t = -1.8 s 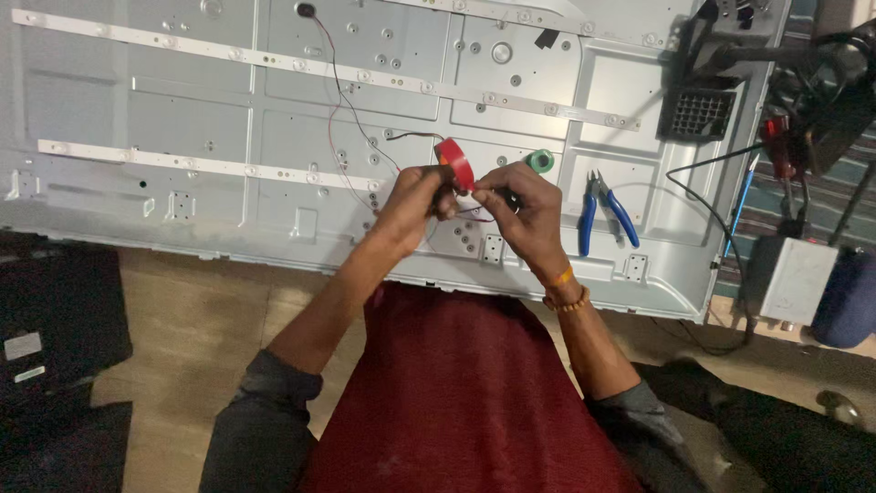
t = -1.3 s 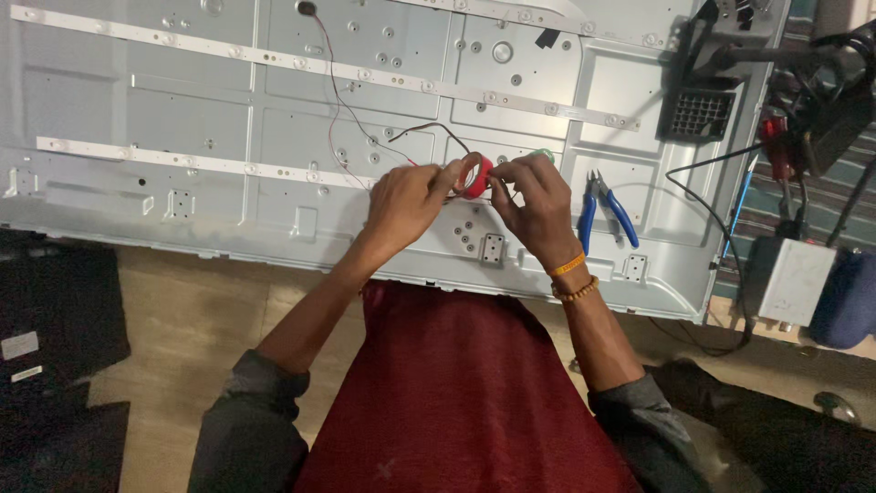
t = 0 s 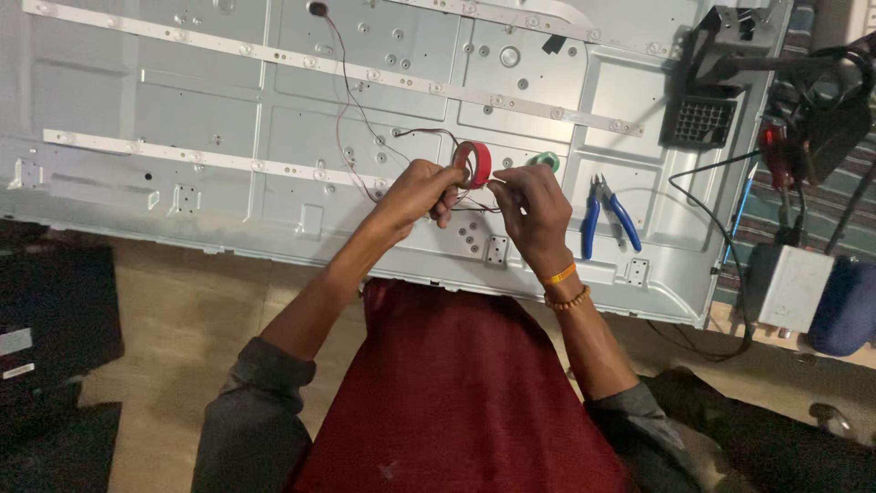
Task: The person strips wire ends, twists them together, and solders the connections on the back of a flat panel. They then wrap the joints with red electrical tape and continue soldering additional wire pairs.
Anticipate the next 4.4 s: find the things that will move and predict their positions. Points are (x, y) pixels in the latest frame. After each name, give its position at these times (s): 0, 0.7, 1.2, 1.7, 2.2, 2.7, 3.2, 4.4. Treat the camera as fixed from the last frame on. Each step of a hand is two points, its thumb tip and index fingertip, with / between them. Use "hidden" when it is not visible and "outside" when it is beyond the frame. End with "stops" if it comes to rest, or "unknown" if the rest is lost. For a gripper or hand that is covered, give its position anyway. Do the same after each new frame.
red electrical tape roll: (474, 164) (489, 187) (481, 215) (482, 224) (481, 219) (479, 190) (474, 193) (483, 223)
blue-handled wire cutters: (605, 211) (605, 211) (605, 211) (605, 211) (605, 211) (605, 211) (602, 209) (523, 226)
left hand: (461, 169)/(452, 196) (498, 200)/(489, 189) (488, 195)/(482, 193) (488, 201)/(485, 196) (485, 197)/(478, 195) (473, 171)/(472, 180) (469, 178)/(464, 179) (484, 201)/(483, 194)
right hand: (492, 180)/(499, 173) (503, 177)/(506, 176) (495, 196)/(497, 187) (499, 203)/(502, 196) (499, 197)/(499, 190) (481, 212)/(490, 204) (558, 218)/(607, 187) (514, 238)/(517, 208)

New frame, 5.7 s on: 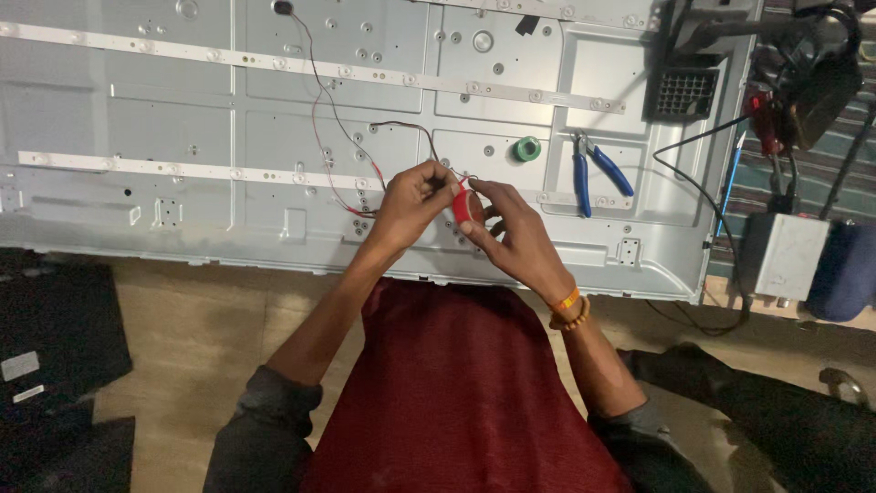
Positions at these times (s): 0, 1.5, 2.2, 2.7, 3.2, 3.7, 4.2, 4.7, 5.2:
red electrical tape roll: (468, 210) (553, 218) (757, 164) (757, 176) stops
thin red and black wires: (382, 177) (385, 171) (390, 171) (379, 143) (322, 121) (371, 80) (388, 184) (421, 139) (437, 101)
left hand: (455, 186)/(454, 187) (453, 181)/(452, 179) (467, 211)/(471, 206) (325, 99)/(345, 105) (104, 78)/(125, 90) (182, 82)/(227, 76) (358, 95)/(393, 128) (357, 80)/(373, 67) (409, 145)/(401, 114)
right hand: (464, 228)/(476, 187) (539, 227)/(556, 193) (741, 158)/(775, 150) (422, 185)/(428, 145) (482, 187)/(472, 188) (581, 155)/(572, 145) (486, 169)/(507, 109) (519, 66)/(503, 60) (577, 18)/(567, 7)

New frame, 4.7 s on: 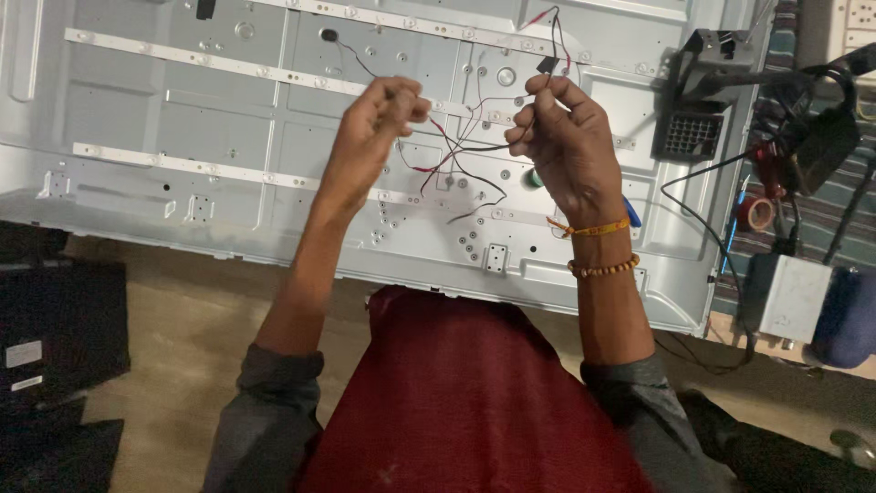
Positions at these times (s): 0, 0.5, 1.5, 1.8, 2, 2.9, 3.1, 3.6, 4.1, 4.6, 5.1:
thin red and black wires: (456, 147) (471, 118) (417, 159) (437, 158) (454, 154) (458, 148) (457, 143) (494, 152) (496, 156) (487, 156) (477, 180)
left hand: (408, 90)/(420, 85) (442, 155)/(438, 128) (351, 174)/(343, 180) (398, 168)/(402, 174) (432, 153)/(433, 161) (426, 138)/(422, 142) (437, 146)/(435, 118) (470, 173)/(483, 156) (477, 153)/(474, 146) (457, 150)/(454, 143) (448, 185)/(445, 178)
right hand: (547, 90)/(533, 86) (598, 57)/(589, 49) (660, 28)/(641, 27) (618, 16)/(623, 10) (586, 94)/(632, 72) (519, 176)/(516, 174) (518, 174)/(515, 172) (507, 161)/(499, 162) (506, 203)/(524, 182) (531, 187)/(522, 174) (554, 212)/(541, 195)

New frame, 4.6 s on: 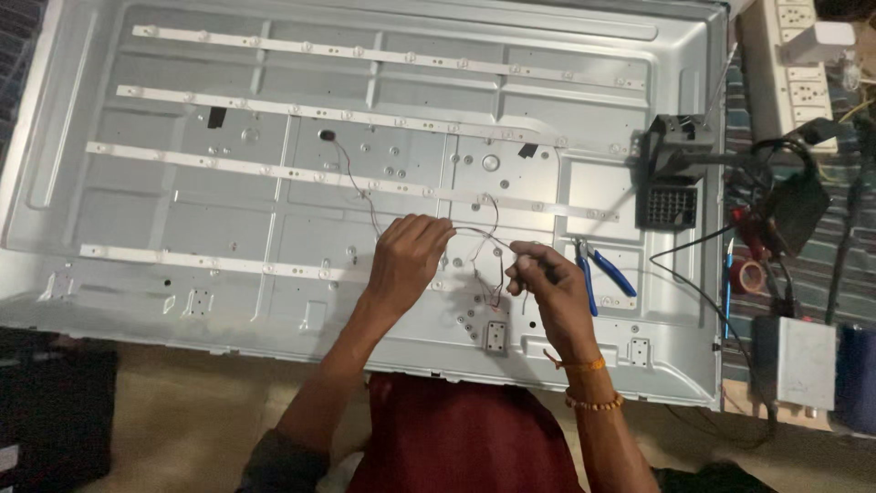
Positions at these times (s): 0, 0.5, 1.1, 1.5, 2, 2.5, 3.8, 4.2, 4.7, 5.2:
thin red and black wires: (479, 236) (471, 258) (488, 226) (472, 256) (504, 247) (513, 252) (515, 276) (510, 272) (496, 268) (499, 266)
left hand: (452, 232)/(448, 226) (444, 265)/(441, 258) (466, 227)/(461, 222) (446, 263)/(445, 251) (513, 211)/(518, 201) (517, 209)/(516, 203) (521, 245)/(519, 238) (520, 232)/(523, 235) (507, 226)/(502, 228) (507, 229)/(511, 233)
right hand: (522, 261)/(513, 249) (546, 285)/(532, 268) (558, 228)/(549, 221) (570, 219)/(570, 213) (508, 253)/(512, 241) (527, 232)/(534, 221) (531, 252)/(553, 253) (527, 243)/(528, 252) (517, 239)/(520, 227) (517, 240)/(525, 233)

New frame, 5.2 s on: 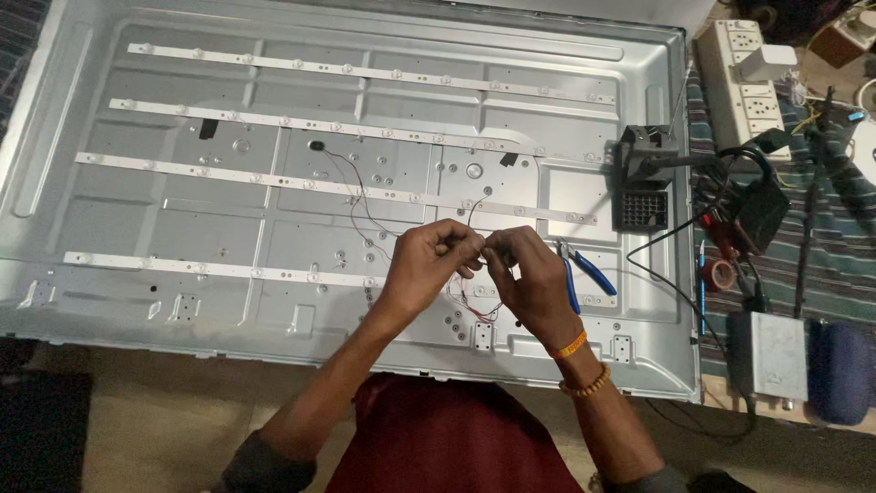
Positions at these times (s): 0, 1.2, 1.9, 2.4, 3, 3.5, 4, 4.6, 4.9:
thin red and black wires: (471, 277) (481, 254) (463, 250) (458, 264) (467, 270) (459, 263) (464, 270) (456, 262) (458, 260)
black corded soldering iron: (683, 162) (683, 162) (683, 162) (683, 162) (683, 162) (683, 162) (683, 162) (679, 165) (629, 253)
left hand: (476, 243)/(480, 248) (463, 255)/(464, 235) (476, 294)/(469, 291) (446, 295)/(438, 290) (457, 268)/(461, 261) (461, 275)/(465, 285) (468, 282)/(471, 286) (445, 266)/(445, 268) (456, 266)/(458, 263)
right hand: (485, 251)/(491, 244) (511, 243)/(517, 247) (486, 277)/(486, 276) (558, 217)/(552, 222) (475, 269)/(470, 259) (470, 294)/(475, 288) (479, 289)/(483, 284) (671, 148)/(676, 161) (622, 244)/(625, 223)

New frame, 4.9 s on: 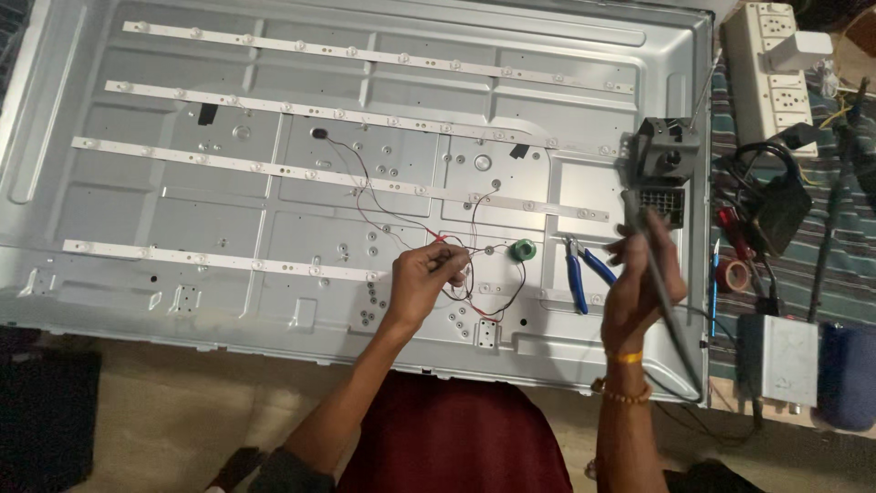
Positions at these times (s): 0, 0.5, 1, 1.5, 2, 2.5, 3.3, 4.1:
black corded soldering iron: (653, 267) (534, 310) (520, 309) (522, 312) (524, 267) (519, 267) (688, 305) (551, 313)
left hand: (463, 258)/(466, 255) (476, 261)/(471, 274) (475, 263)/(477, 271) (475, 262)/(479, 271) (482, 275)/(482, 283) (483, 282)/(484, 288) (465, 261)/(469, 254) (488, 264)/(483, 263)
right hand: (640, 243)/(644, 220) (512, 321)/(526, 311) (499, 317)/(512, 303) (498, 318)/(512, 304) (499, 279)/(506, 268) (500, 282)/(501, 273) (651, 282)/(667, 286) (521, 319)/(538, 309)

